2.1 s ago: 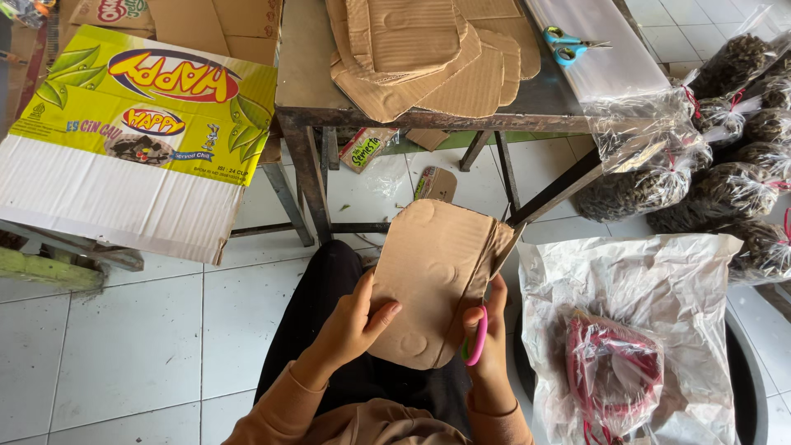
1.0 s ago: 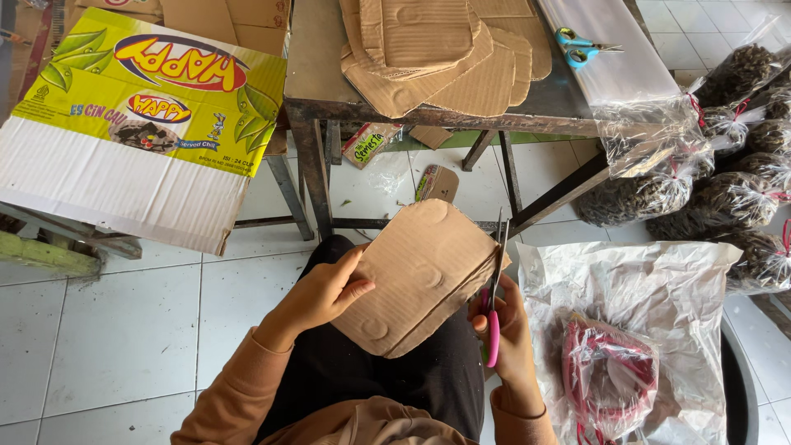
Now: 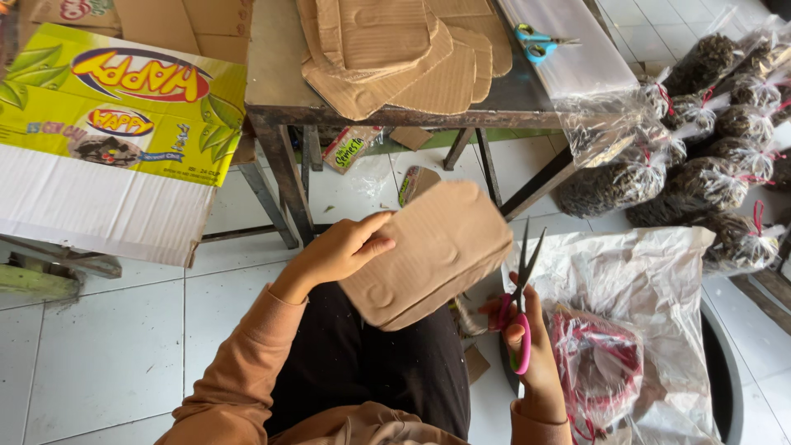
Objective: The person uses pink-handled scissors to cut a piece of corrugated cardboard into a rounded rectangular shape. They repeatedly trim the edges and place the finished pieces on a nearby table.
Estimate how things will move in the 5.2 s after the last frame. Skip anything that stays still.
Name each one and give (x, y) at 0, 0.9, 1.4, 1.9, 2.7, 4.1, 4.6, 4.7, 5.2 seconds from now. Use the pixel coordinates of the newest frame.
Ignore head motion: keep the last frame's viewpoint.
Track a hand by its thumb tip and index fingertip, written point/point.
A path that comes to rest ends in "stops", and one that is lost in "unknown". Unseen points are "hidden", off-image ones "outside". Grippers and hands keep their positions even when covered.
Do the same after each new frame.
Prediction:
pink-handled scissors: (518, 303) (455, 315) (461, 316) (480, 323) (501, 320) (419, 300) (432, 289) (433, 288) (437, 297)
rounded cardboard piece with ring dents: (426, 255) (351, 32) (351, 32) (351, 32) (351, 32) (351, 32) (398, 44) (396, 50) (386, 204)
large cardboard sheet with green HAPPY print: (105, 142) (105, 142) (4, 160) (271, 271) (384, 294) (400, 283) stops
left hand: (395, 243)/(397, 211) (209, 162)/(117, 167) (150, 237)/(135, 229) (75, 355)/(96, 323) (295, 262)/(273, 234) (404, 380)/(407, 390) (393, 40)/(341, 19) (391, 38)/(341, 26) (332, 186)/(329, 186)
right hand: (517, 331)/(512, 275) (444, 336)/(473, 301) (457, 339)/(478, 308) (475, 316)/(477, 305) (488, 318)/(493, 319) (417, 310)/(420, 295) (424, 296)/(422, 286) (426, 299)/(424, 288) (431, 298)/(427, 288)

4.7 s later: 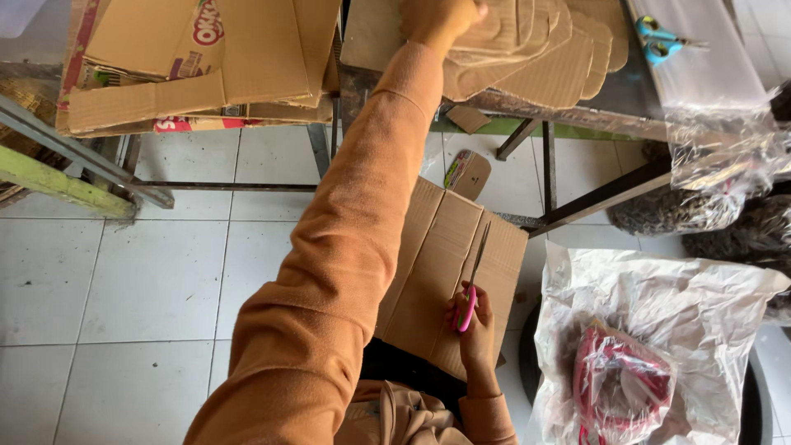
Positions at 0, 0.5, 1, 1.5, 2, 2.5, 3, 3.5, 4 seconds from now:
pink-handled scissors: (471, 287) (474, 297) (433, 289) (424, 290) (419, 288) (420, 287) (498, 343) (461, 352) (467, 350)
rounded cardboard piece with ring dents: (494, 20) (465, 199) (377, 284) (382, 279) (372, 280) (371, 278) (363, 254) (394, 263) (393, 270)
left hand: (487, 5)/outside (398, 165)/(394, 163) (351, 272)/(340, 261) (366, 271)/(356, 259) (362, 270)/(354, 268) (372, 267)/(360, 260) (351, 277)/(345, 270) (415, 298)/(411, 311) (423, 311)/(427, 318)
right hand: (462, 296)/(461, 285) (467, 297)/(464, 285) (428, 307)/(442, 290) (406, 309)/(432, 291) (405, 309)/(429, 290) (405, 308)/(429, 289) (489, 360)/(487, 321) (453, 403)/(442, 323) (460, 384)/(453, 328)

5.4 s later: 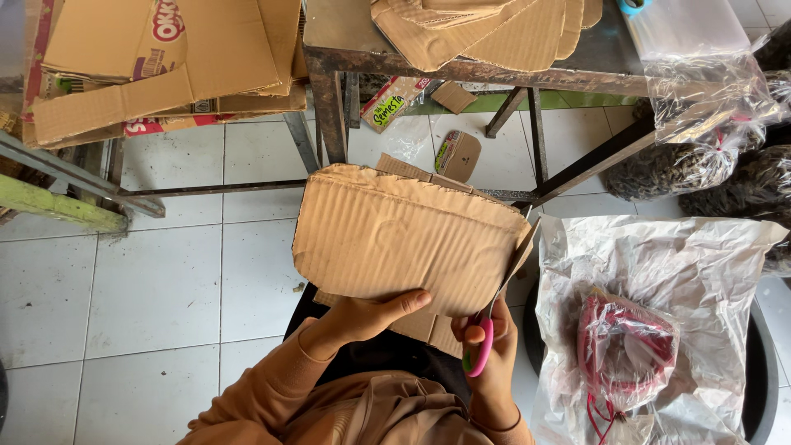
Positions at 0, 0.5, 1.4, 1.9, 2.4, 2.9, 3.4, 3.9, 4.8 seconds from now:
pink-handled scissors: (491, 311) (495, 304) (517, 304) (450, 293) (503, 272) (409, 269) (415, 270) (485, 354) (475, 325)
rounded cardboard piece with ring dents: (408, 241) (406, 239) (388, 255) (382, 262) (375, 267) (371, 260) (374, 262) (395, 253) (425, 237)
large cardboard sheet with green HAPPY print: (418, 321) (418, 321) (418, 321) (426, 253) (415, 240) (408, 241) (414, 240) (433, 228) (482, 182)
left hand: (422, 300)/(420, 285) (419, 303)/(414, 290) (368, 272)/(369, 242) (362, 260)/(347, 236) (357, 269)/(347, 251) (354, 258)/(356, 257) (360, 269)/(355, 257) (379, 260)/(375, 254) (407, 251)/(405, 238)
right hand: (481, 337)/(471, 281) (486, 330)/(476, 283) (517, 301)/(498, 296) (443, 306)/(448, 293) (497, 271)/(493, 268) (394, 291)/(417, 268) (401, 290)/(423, 268) (490, 378)/(465, 348) (474, 350)/(457, 308)

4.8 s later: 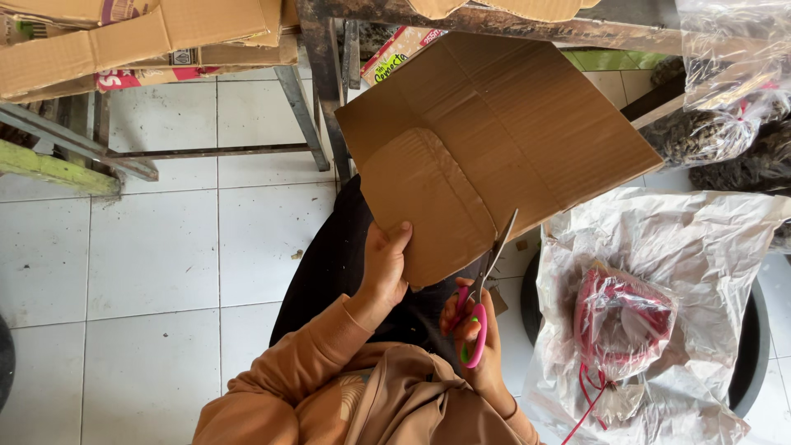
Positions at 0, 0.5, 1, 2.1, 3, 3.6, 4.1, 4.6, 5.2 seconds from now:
pink-handled scissors: (477, 299) (480, 295) (490, 304) (477, 313) (471, 313) (473, 316) (478, 324) (472, 318) (481, 353)
rounded cardboard piece with ring dents: (426, 206) (425, 204) (417, 205) (411, 227) (405, 229) (405, 231) (415, 245) (414, 248) (432, 261)
large cardboard sheet with green HAPPY print: (494, 142) (485, 141) (476, 139) (470, 163) (467, 164) (466, 166) (478, 184) (481, 184) (502, 216)
left hand: (408, 221)/(406, 207) (408, 224)/(400, 206) (401, 228)/(393, 212) (393, 247)/(384, 228) (388, 249)/(380, 227) (386, 252)/(378, 232) (395, 263)/(386, 249) (392, 266)/(381, 250) (410, 271)/(403, 250)
right hand: (475, 325)/(459, 282) (475, 318)/(463, 281) (486, 323)/(473, 295) (465, 329)/(463, 300) (466, 327)/(450, 316) (457, 325)/(460, 330) (459, 312)/(462, 324) (458, 307)/(461, 323) (478, 360)/(461, 343)

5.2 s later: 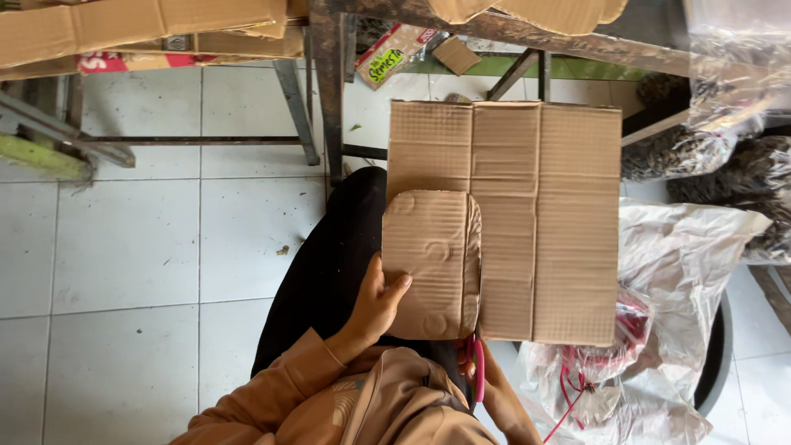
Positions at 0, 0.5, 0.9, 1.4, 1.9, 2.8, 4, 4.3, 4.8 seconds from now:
pink-handled scissors: (476, 358) (516, 388) (499, 359) (474, 332) (470, 336) (468, 335) (505, 317) (529, 337) (505, 328)
rounded cardboard piece with ring dents: (431, 265) (417, 224) (426, 234) (423, 244) (423, 260) (428, 267) (424, 282) (423, 283) (337, 223)
large cardboard sheet with green HAPPY print: (504, 222) (473, 169) (524, 182) (537, 197) (545, 214) (545, 209) (569, 242) (594, 264) (617, 221)
left hand: (409, 274)/(403, 252) (398, 240)/(390, 228) (392, 249)/(389, 220) (389, 255)/(385, 213) (393, 271)/(390, 227) (396, 282)/(392, 244) (388, 289)/(390, 247) (381, 286)/(396, 245) (285, 213)/(327, 165)
right hand: (473, 366)/(454, 347) (503, 402)/(487, 386) (547, 393)/(478, 391) (501, 364)/(455, 353) (463, 346)/(452, 322) (462, 333)/(453, 330) (504, 349)/(482, 332) (540, 375)/(503, 340) (509, 347)/(481, 344)

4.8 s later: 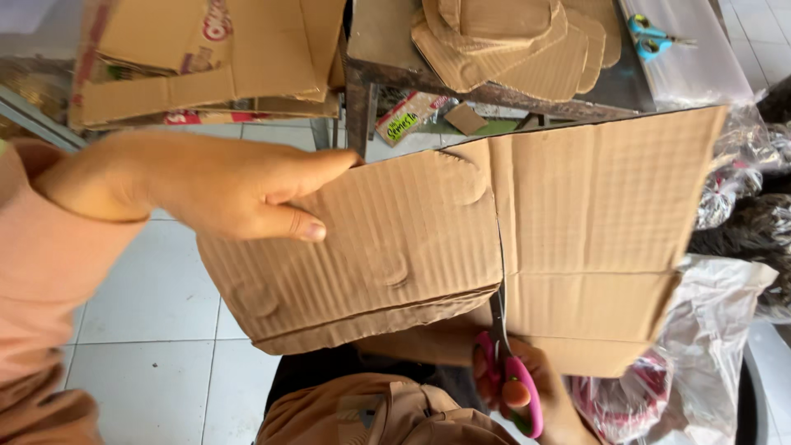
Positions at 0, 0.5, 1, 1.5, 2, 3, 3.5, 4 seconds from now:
pink-handled scissors: (503, 352) (480, 355) (507, 336) (517, 297) (468, 279) (681, 15) (583, 187) (546, 246)
rounded cardboard piece with ring dents: (358, 250) (365, 267) (398, 283) (416, 265) (400, 234) outside outside outside
large cardboard sheet with green HAPPY print: (569, 241) (540, 272) (547, 252) (537, 234) (447, 300) stops
plain rectangular cardboard piece: hidden hidden hidden hidden (415, 273) (417, 196) (435, 197) (405, 196)
left hand: (321, 239)/(353, 203) (340, 244)/(375, 190) (372, 262)/(402, 224) (392, 247)/(419, 231) (375, 240)/(388, 215) (383, 206)/(390, 198) (367, 194)/(395, 182) (431, 244)/(443, 235)
right hand: (506, 368)/(482, 369) (499, 377)/(456, 359) (507, 361)/(476, 333) (514, 296)/(487, 303) (461, 269)/(451, 279) (647, 1)/(648, 14) (523, 199)/(544, 190) (525, 269)/(499, 250)

